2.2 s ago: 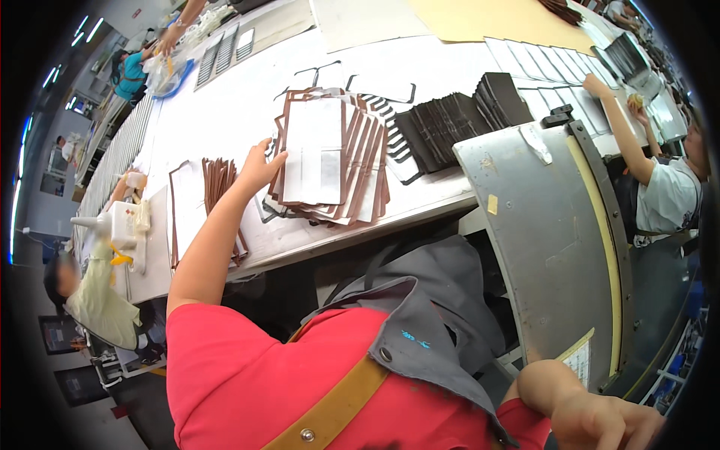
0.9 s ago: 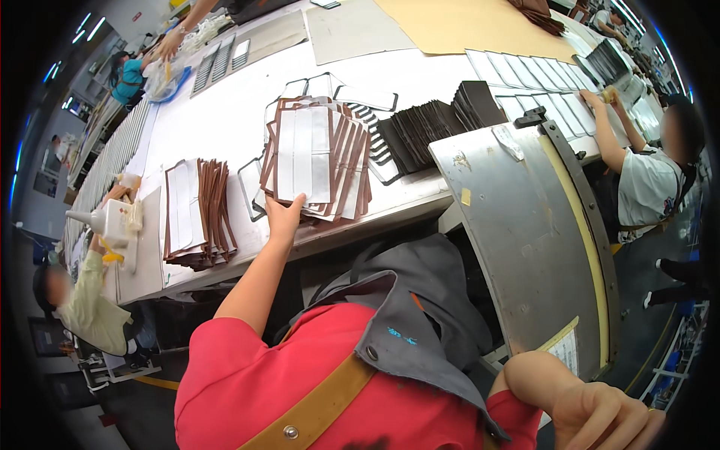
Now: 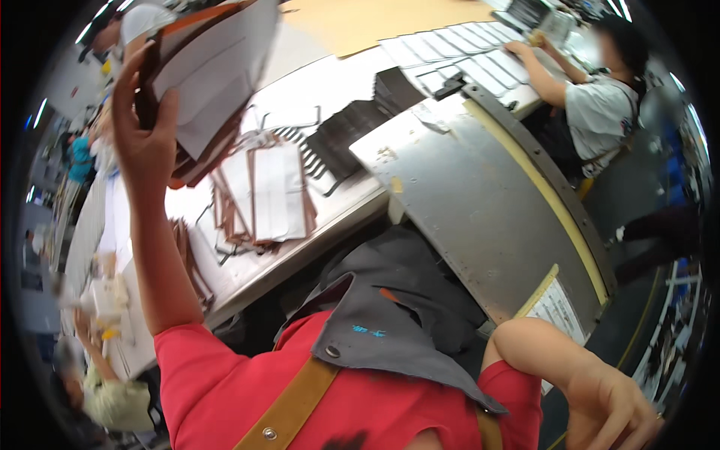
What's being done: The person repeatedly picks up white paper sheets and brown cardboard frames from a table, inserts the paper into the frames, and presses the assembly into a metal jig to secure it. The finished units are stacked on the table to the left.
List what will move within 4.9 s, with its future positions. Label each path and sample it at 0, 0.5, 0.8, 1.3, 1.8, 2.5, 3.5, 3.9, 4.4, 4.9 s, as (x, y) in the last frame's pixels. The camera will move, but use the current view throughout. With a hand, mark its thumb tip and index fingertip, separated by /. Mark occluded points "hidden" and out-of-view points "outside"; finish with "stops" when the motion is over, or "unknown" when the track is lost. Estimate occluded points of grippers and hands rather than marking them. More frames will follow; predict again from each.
stack of brown-edged white panels: (208, 84) (438, 161) (438, 167) stops
brown-edged white panel: hidden hidden (452, 153) (521, 178) (522, 183) (524, 184) (521, 195) (522, 197) (584, 177) (524, 184)
left hand: (168, 95)/(145, 58) (400, 115)/(420, 89) (410, 120)/(428, 93) (489, 160)/(504, 146) (496, 168)/(509, 154) (496, 167)/(511, 155) (495, 163)/(505, 146) (497, 163)/(512, 157) (516, 132)/(523, 101) (499, 177)/(513, 166)

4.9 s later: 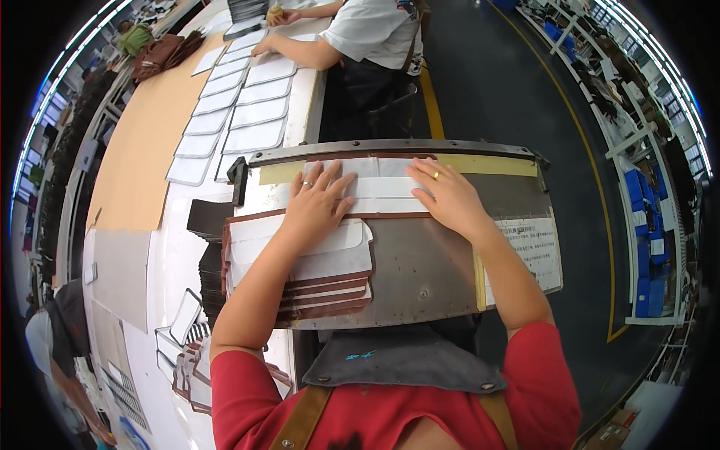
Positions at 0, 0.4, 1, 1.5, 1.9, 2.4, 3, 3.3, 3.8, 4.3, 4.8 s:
brown-edged white panel: (374, 186) (384, 181) (383, 185) (382, 188) (385, 192) (392, 193) (493, 213) (512, 225) stops
brown-edged white panel: (302, 247) (302, 247) (302, 247) (302, 247) (302, 247) (302, 247) (307, 245) (306, 247) (338, 250) (385, 187) (381, 184)
left hand: (349, 199)/(350, 174) (356, 194)/(358, 169) (355, 196)/(360, 174) (344, 197)/(335, 166) (343, 191)/(331, 164) (339, 192)/(327, 165) (301, 212)/(299, 200) (307, 212)/(306, 206) (270, 181)/(271, 173) (334, 189)/(328, 165) (342, 190)/(334, 162)
right hand: (417, 190)/(413, 170) (427, 184)/(422, 164) (428, 185)/(422, 167) (358, 175)/(350, 165) (391, 176)/(384, 169) (454, 180)/(466, 188) (553, 226)/(555, 232) (461, 224)/(461, 205) (390, 204)/(387, 185) (430, 163)/(429, 151) (435, 180)/(427, 159)

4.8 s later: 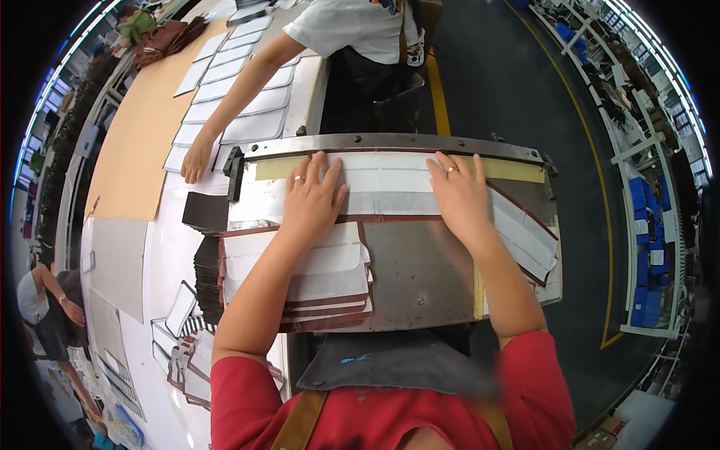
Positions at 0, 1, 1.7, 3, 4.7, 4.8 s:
brown-edged white panel: (382, 186) (373, 198) (380, 201) (386, 186) stops
left hand: (341, 187)/(334, 158) (323, 178)/(314, 157) (325, 182)/(334, 163) (354, 193)/(354, 168) (342, 204)/(347, 178) (343, 205)/(347, 178)
right hand: (439, 182)/(432, 159) (423, 190)/(414, 170) (438, 181)/(440, 176) outside (577, 138)/(560, 126) (577, 113)/(562, 106)

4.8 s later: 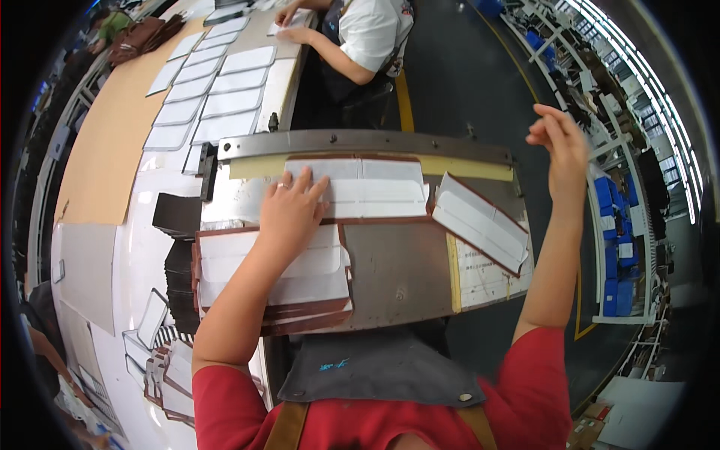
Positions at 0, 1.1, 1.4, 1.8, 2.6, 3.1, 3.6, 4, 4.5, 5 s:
brown-edged white panel: (359, 188) (357, 191) (358, 192) (354, 188) (359, 182) (355, 192) (357, 191) (366, 193) (465, 215) (493, 231)
left hand: (319, 204)/(324, 178) (315, 210)/(322, 186) (318, 206)/(325, 185) (315, 199)/(321, 176) (321, 190)/(323, 165) (318, 193)/(326, 174) (313, 185)/(307, 160) (308, 182)/(312, 157) (295, 170)/(289, 148) (301, 169)/(297, 149)
right hand: (548, 114)/(534, 109) (479, 140)/(481, 146) (483, 141)/(480, 146) (473, 121)/(472, 126) (402, 188)/(397, 167) (394, 193)/(390, 178) (359, 172)/(356, 166) (426, 178)/(440, 184) (531, 223)/(530, 228) (469, 230)/(466, 211)

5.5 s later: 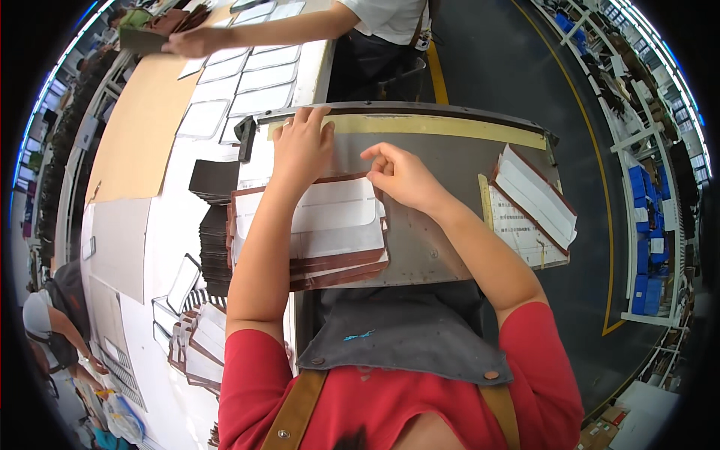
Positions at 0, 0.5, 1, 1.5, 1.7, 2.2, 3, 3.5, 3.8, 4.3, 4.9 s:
brown-edged white panel: (307, 219) (387, 143) (391, 142) (391, 149) (390, 146) (386, 145) (393, 163) (379, 126) (385, 145) stops
left hand: (328, 125)/(325, 111) (337, 147)/(337, 129) (345, 145)/(341, 122) (344, 150)/(341, 132) (343, 145)/(341, 126) (340, 142)/(332, 122) (355, 124)/(355, 123) (361, 149)/(362, 130) (364, 164)/(368, 147) (369, 156)/(367, 131) (366, 158)/(369, 132)
right hand: (372, 175)/(367, 159) (451, 116)/(454, 107) (444, 142)/(438, 123) (448, 153)/(440, 131) (448, 148)/(440, 127) (362, 133)/(359, 122) (380, 121)/(385, 123) (411, 168)/(414, 189) (421, 147)/(417, 130) (430, 143)/(423, 128) (429, 144)/(423, 130)

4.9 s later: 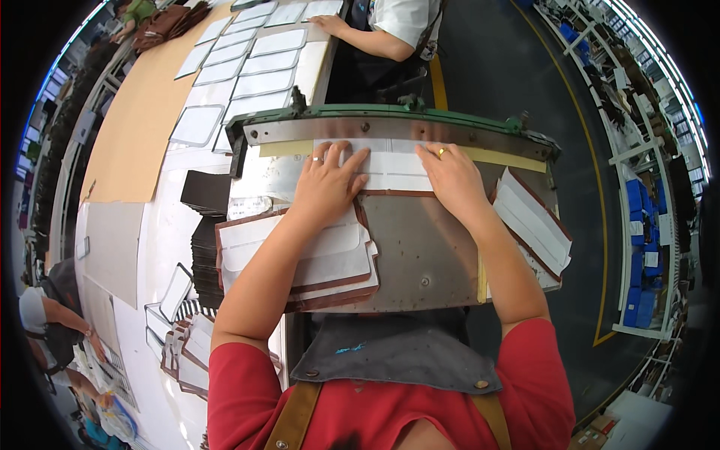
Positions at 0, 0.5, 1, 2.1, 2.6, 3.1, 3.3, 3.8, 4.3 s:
brown-edged white panel: (385, 166) (386, 163) (387, 164) (535, 224) stops
brown-edged white panel: (295, 247) (295, 247) (295, 247) (295, 247) (359, 183) (376, 166) (379, 164) (380, 171) (386, 180)
left hand: (361, 176)/(366, 150) (356, 163)/(339, 128) (347, 162)/(326, 135) (335, 143)/(322, 131) (322, 134)/(317, 122) (340, 167)/(336, 143) (343, 165)/(339, 140) (337, 170)/(335, 146) (342, 167)/(339, 152)
right hand: (427, 164)/(422, 149) (360, 145)/(347, 134) (461, 152)/(469, 157) (365, 201)/(367, 179) (427, 140)/(425, 128) (437, 166)/(436, 148) (438, 165)/(438, 145) (440, 171)/(435, 150) (445, 185)/(445, 166)

